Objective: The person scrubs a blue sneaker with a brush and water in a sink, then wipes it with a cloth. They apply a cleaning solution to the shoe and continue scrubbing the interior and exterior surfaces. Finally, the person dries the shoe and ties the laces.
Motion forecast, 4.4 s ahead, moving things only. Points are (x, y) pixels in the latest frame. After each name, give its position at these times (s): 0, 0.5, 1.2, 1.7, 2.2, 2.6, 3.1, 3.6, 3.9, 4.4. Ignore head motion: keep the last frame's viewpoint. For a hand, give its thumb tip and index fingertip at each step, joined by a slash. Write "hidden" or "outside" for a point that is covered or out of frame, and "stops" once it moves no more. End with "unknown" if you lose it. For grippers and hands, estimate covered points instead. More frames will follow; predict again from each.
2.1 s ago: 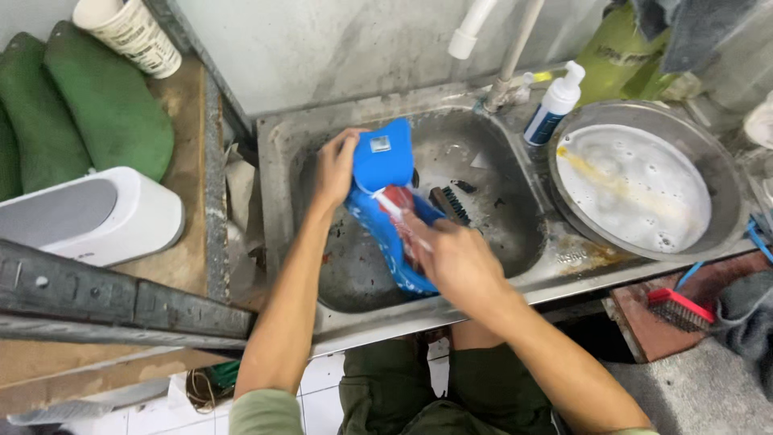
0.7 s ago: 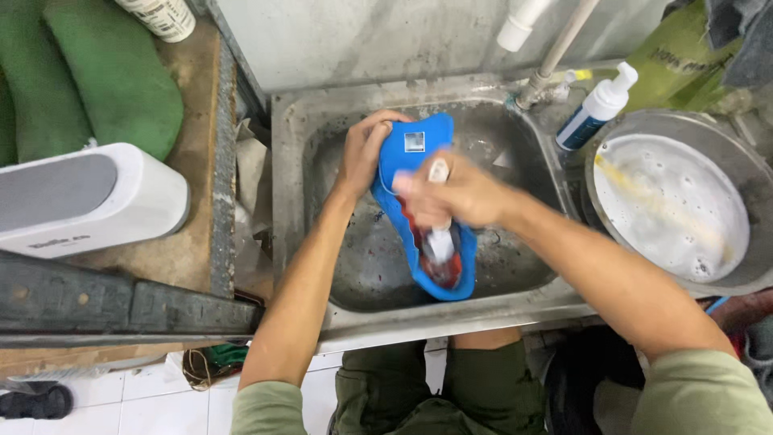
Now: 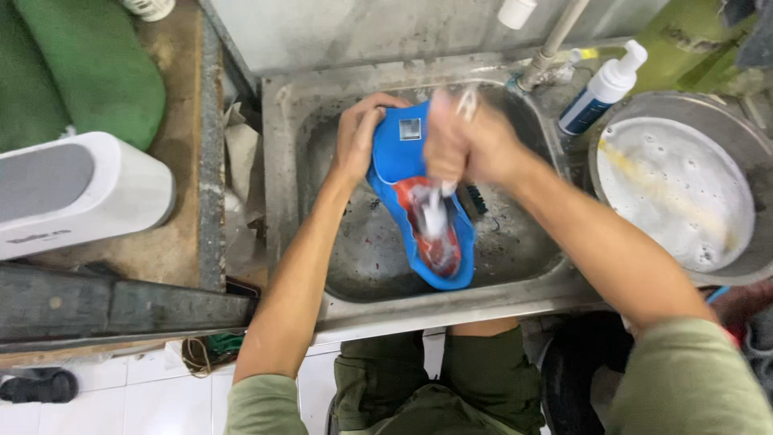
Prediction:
blue sneaker without laces, orange insole: (419, 197) (424, 195) (427, 191) (454, 173) (521, 192) (567, 205) (552, 224) (555, 233) (545, 226) (538, 225)
white long-handled brush: (444, 175) (456, 166) (670, 191) outside (751, 244) stops
dark gray cloth: outside outside outside outside outside outside (565, 222) (569, 271) (565, 261) (566, 210)
left hand: (385, 114)/(410, 110) (388, 113)/(411, 116) (388, 110)/(411, 111) (405, 58)/(434, 60) (527, 51)/(550, 63) (613, 53)/(622, 72) (621, 84)/(607, 87) (596, 92)/(595, 99) (571, 96)/(578, 97) (521, 112)/(534, 99)
right hand: (419, 146)/(453, 181) (497, 63)/(492, 124) outside outside outside outside (514, 272)/(528, 214) (502, 320)/(532, 345) (547, 326)/(509, 286) (461, 231)/(465, 172)

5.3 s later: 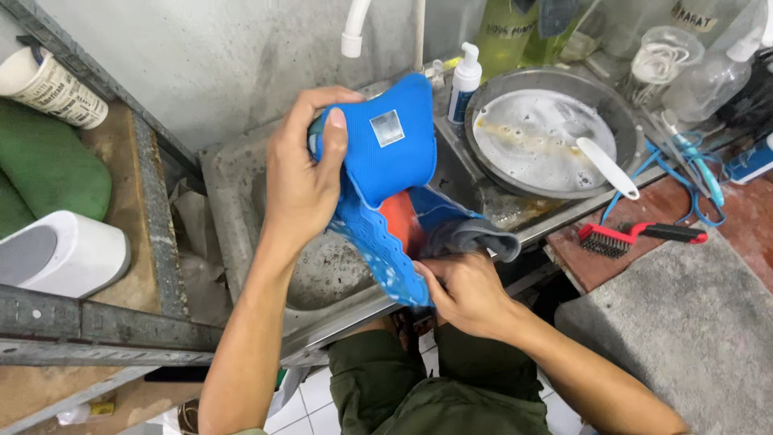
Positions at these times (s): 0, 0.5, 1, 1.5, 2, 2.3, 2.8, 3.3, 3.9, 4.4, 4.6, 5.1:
blue sneaker without laces, orange insole: (389, 193) (384, 194) (393, 202) (386, 199) (373, 207) (382, 206) (377, 204) (390, 192) (409, 193) (410, 210) (408, 220) (362, 201)
dark gray cloth: (465, 238) (441, 230) (472, 271) (600, 322) (420, 227) (411, 229) (397, 233) (617, 284) (489, 246) (471, 244) (490, 270) (680, 337)
left hand: (337, 115)/(357, 104) (346, 126)/(364, 116) (333, 125)/(352, 115) (326, 109)/(345, 103) (353, 146)/(348, 128) (385, 163)/(374, 137) (368, 140)/(359, 128) (373, 129)/(364, 117) (403, 149)/(394, 133) (408, 174)/(396, 151) (398, 184)/(385, 162) (284, 190)/(272, 175)
right hand: (419, 270)/(442, 300) (398, 282)/(407, 215) (489, 292)/(545, 200) (675, 303)/(684, 246) (422, 232)/(406, 215) (507, 186)/(379, 144) (398, 263)/(396, 264) (632, 241)/(675, 223) (418, 334)/(434, 269) (414, 340)/(403, 264) (430, 282)/(416, 245) (724, 270)/(691, 221)

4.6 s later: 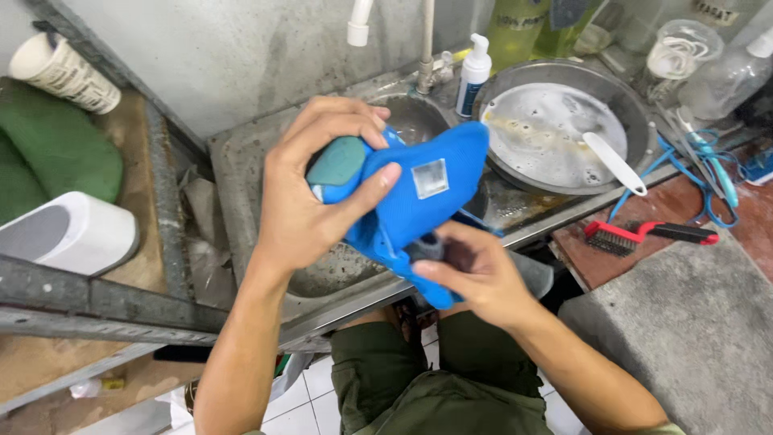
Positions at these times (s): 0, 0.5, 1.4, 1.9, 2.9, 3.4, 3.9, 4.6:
blue sneaker without laces, orange insole: (401, 208) (357, 196) (462, 224) (509, 249) outside outside outside outside
dark gray cloth: (489, 263) (680, 337) (717, 268) (717, 268) (717, 268) (717, 268) (717, 268) outside
left hand: (392, 172)/(380, 150) (280, 176)/(270, 161) (323, 209)/(341, 185) (387, 248)/(395, 191) (706, 319)/(725, 317) outside outside outside
right hand: (426, 273)/(413, 235) (725, 268)/(695, 218) (655, 228)/(576, 197) (671, 218)/(599, 209) outside outside outside outside

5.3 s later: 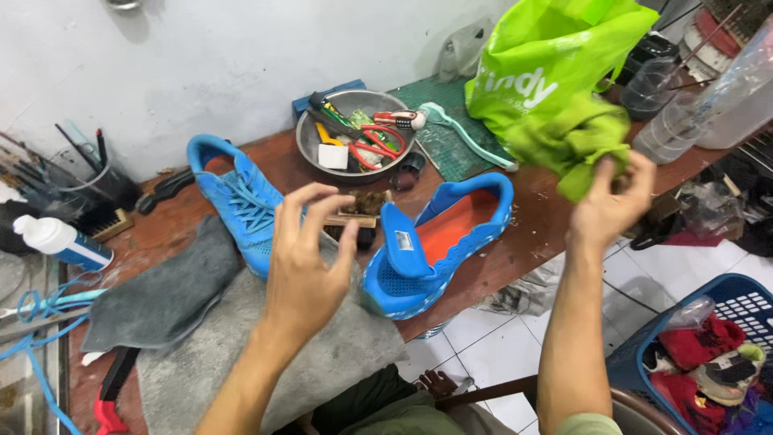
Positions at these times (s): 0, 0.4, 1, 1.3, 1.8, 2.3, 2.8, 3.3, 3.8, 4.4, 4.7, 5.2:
blue sneaker with laces: (239, 199) (239, 199) (239, 199) (239, 199) (239, 199) (239, 199) (258, 213) (233, 200) outside outside outside outside
dark gray cloth: (169, 296) (169, 296) (146, 307) (140, 281) (261, 221) (330, 44) (351, 144) (351, 144) (351, 144) hidden hidden hidden
lime green cloth: (574, 143) (389, 287) (299, 315) (310, 314) (310, 314) (310, 314) (310, 314) (310, 314) (310, 314) (310, 314) (310, 314) hidden
left hand: (352, 229)/(349, 203) (355, 328)/(360, 286) (181, 335)/(167, 325) (94, 281)/(91, 278) (232, 207)/(183, 168) (235, 107)/(240, 74) (274, 197)/(240, 167) (188, 169)/(205, 164) outside outside outside outside
right hand: (606, 164)/(614, 163) (385, 376)/(372, 345) (285, 403)/(272, 362) (266, 392)/(244, 347) (262, 130)/(245, 127) outside (445, 159)/(437, 139) (400, 425)/(373, 395) outside outside outside outside

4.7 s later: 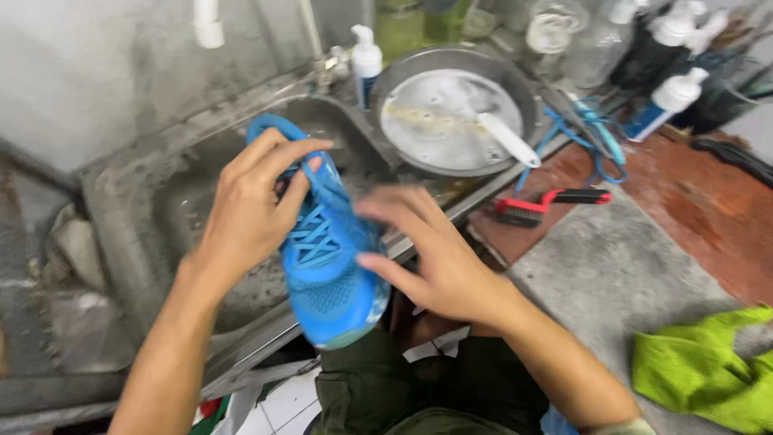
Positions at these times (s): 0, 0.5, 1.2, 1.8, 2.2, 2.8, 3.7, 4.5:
blue sneaker with laces: (324, 242) (284, 254) (286, 242) (279, 244) (285, 238) (288, 232) stops
left hand: (313, 172)/(332, 150) (254, 194)/(270, 180) (248, 195)/(257, 175) (230, 193)/(224, 178) (248, 219)/(250, 206) (249, 218)/(247, 219) (251, 211)/(246, 214) (228, 202)/(226, 216)
right hand: (364, 271)/(359, 219) (277, 187)/(282, 194) (301, 198)/(298, 191) (277, 211)/(260, 198) (282, 201)/(274, 198) (298, 197)/(285, 188) (304, 172)/(297, 170) (309, 169)/(318, 180)

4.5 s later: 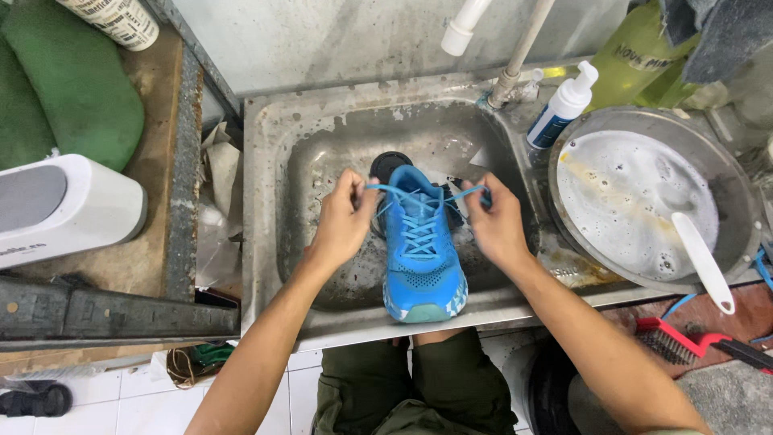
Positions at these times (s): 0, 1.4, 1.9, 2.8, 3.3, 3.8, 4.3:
left hand: (376, 194)/(368, 206) (389, 227)/(406, 212) (407, 230)/(416, 225) (397, 240)/(403, 224) (396, 217)/(412, 187) (389, 222)/(395, 205) (373, 206)/(381, 197)
right hand: (464, 192)/(469, 207) (442, 216)/(433, 203) (432, 228)/(427, 222) (432, 236)/(431, 232) (432, 228)/(425, 224) (439, 229)/(435, 204) (440, 218)/(439, 201)

